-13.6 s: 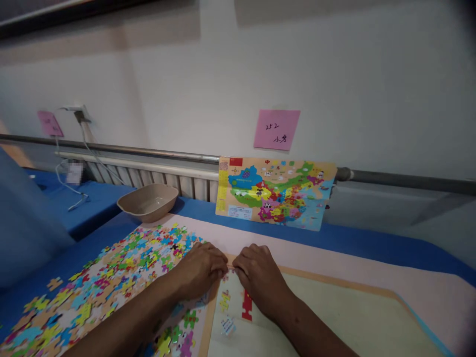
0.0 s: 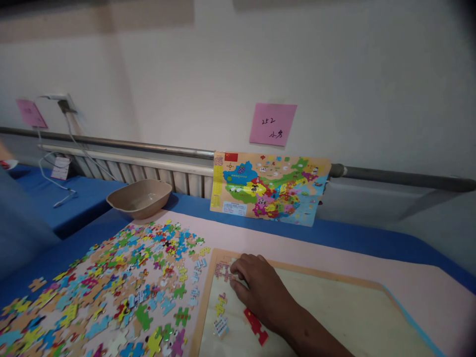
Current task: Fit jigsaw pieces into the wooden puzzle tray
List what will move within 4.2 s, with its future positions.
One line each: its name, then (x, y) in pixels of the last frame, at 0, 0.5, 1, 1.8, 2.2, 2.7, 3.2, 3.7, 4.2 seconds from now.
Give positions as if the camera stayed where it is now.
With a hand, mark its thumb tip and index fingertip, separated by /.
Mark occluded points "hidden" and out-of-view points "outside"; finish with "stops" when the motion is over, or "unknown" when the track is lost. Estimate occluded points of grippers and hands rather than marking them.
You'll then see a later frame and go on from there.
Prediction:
right hand: (234, 279)/(234, 279) (234, 280)/(233, 280) (237, 281)/(233, 275) (234, 276)/(232, 273) (233, 276)/(231, 274) (232, 276)/(230, 273) (229, 274)/(225, 275) (232, 277)/(230, 273) (233, 275)/(228, 270)

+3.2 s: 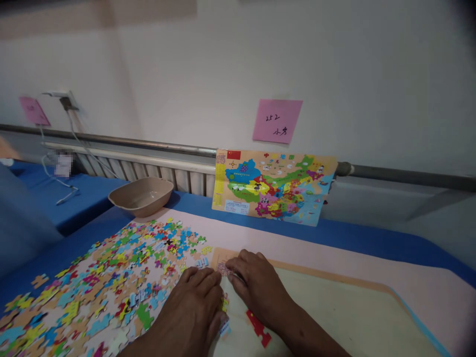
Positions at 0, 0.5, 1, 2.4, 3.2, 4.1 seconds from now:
tan jigsaw piece with pink print: (228, 271) (230, 270) (229, 270) (231, 276) (233, 277) (214, 293)
left hand: (217, 311)/(226, 299) (218, 311)/(225, 299) (217, 311)/(225, 299) (217, 310)/(225, 298) (194, 238)/(204, 255) (79, 165)/(116, 191)
right hand: (231, 274)/(227, 275) (234, 276)/(232, 273) (235, 275)/(230, 270) (237, 282)/(235, 278) (240, 275)/(240, 280) outside

